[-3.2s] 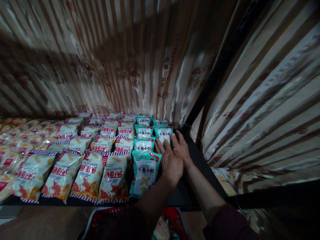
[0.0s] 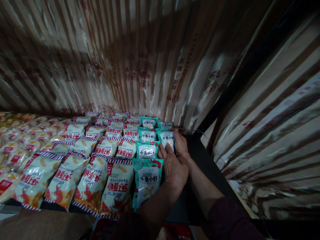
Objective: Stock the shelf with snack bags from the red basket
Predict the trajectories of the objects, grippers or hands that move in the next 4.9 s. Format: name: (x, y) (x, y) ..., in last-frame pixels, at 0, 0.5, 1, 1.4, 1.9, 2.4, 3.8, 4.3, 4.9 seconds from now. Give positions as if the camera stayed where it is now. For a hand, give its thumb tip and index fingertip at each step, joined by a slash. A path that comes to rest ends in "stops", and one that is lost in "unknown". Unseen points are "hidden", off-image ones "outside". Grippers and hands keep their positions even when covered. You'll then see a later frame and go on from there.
left hand: (178, 159)/(167, 145) (176, 160)/(166, 144) (178, 162)/(165, 144) (192, 178)/(183, 150) (170, 189)/(166, 165) outside/(173, 232) outside unknown
right hand: (176, 128)/(170, 130) (174, 126)/(168, 129) (172, 125)/(169, 126) (181, 124)/(181, 119) (144, 126)/(144, 123) (173, 151)/(167, 142) outside outside/(128, 236) outside/(128, 237)

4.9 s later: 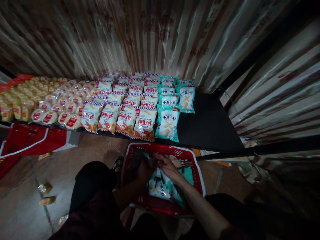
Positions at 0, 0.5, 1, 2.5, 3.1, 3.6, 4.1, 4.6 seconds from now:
teal and white snack bag: (157, 171) (153, 165) (151, 160) (190, 128) (184, 110) (183, 113) (186, 112) (188, 108)
left hand: (153, 164)/(145, 155) (150, 167)/(145, 155) (149, 164)/(146, 153) (181, 132)/(177, 119) (191, 119)/(177, 104) (181, 116)/(185, 112) (180, 117)/(182, 114) (186, 116)/(185, 110)
right hand: (158, 162)/(151, 156) (161, 154)/(158, 151) (156, 159)/(155, 150) (199, 131)/(193, 116) (200, 122)/(195, 107) (188, 127)/(189, 110) (190, 125)/(192, 109) (197, 123)/(198, 110)

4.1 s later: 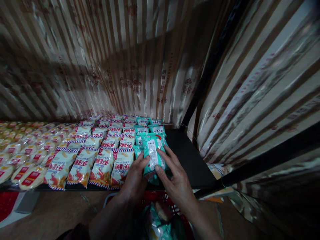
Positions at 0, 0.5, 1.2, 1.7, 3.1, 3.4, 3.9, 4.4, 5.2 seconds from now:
teal and white snack bag: (153, 153) (154, 151) (160, 149) (170, 145) (162, 143) (161, 142) (163, 145) (161, 144) (160, 146)
left hand: (149, 159)/(151, 155) (153, 158)/(153, 151) (149, 154)/(152, 143) (164, 166)/(166, 152) (172, 164)/(165, 150) (172, 166)/(163, 150) (173, 167)/(164, 151) (173, 168)/(162, 151) outside/(148, 233)
right hand: (158, 167)/(157, 151) (163, 164)/(161, 152) (157, 167)/(167, 146) (175, 156)/(178, 145) (170, 149)/(167, 147) (169, 150)/(168, 147) (169, 139)/(171, 133) (167, 138)/(164, 135) (163, 224)/(158, 213)

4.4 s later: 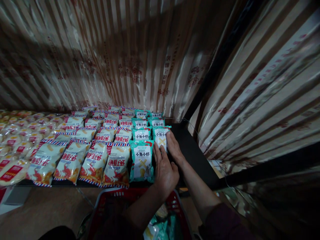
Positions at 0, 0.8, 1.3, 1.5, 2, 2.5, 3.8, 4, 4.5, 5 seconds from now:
teal and white snack bag: hidden (144, 232) (142, 233) (142, 232) (138, 225) (140, 231) (141, 229) (142, 229) (141, 231) outside
left hand: (173, 165)/(161, 147) outside/(143, 232) outside/(143, 228) outside/(140, 227) outside/(137, 225) outside/(138, 219) outside/(129, 216) outside/(128, 216) outside/(134, 226) outside/(133, 235)
right hand: (168, 132)/(164, 129) (159, 225)/(154, 211) outside/(146, 229) outside/(144, 229) unknown

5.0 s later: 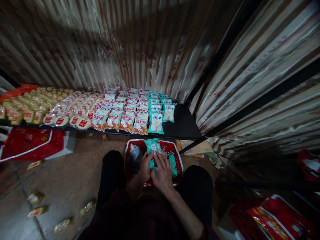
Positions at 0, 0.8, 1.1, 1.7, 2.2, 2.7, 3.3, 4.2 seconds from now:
teal and white snack bag: (154, 152) (152, 151) (154, 152) (163, 153) (166, 153) (175, 144) (179, 126) (174, 119)
left hand: (154, 152)/(154, 150) (154, 153)/(152, 149) (154, 154)/(152, 147) (157, 157)/(159, 153) (161, 162)/(160, 152) (167, 155)/(168, 144) (172, 138)/(173, 128) (172, 132)/(171, 121)
right hand: (155, 169)/(153, 155) (157, 162)/(156, 152) (157, 162)/(157, 152) (162, 159)/(165, 151) (169, 158)/(167, 152) (178, 151)/(177, 146) (181, 131)/(181, 127) (177, 123)/(177, 120)

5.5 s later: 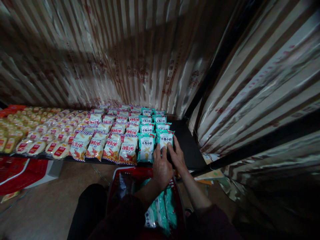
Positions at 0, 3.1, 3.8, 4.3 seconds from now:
teal and white snack bag: hidden (140, 212) (139, 206) (136, 197)
left hand: (166, 163)/(165, 147) (134, 216)/(138, 205) (136, 218)/(138, 200) (135, 197)/(134, 193)
right hand: (169, 144)/(174, 136) (147, 213)/(144, 199) (146, 212)/(143, 200) (142, 206)/(141, 194)

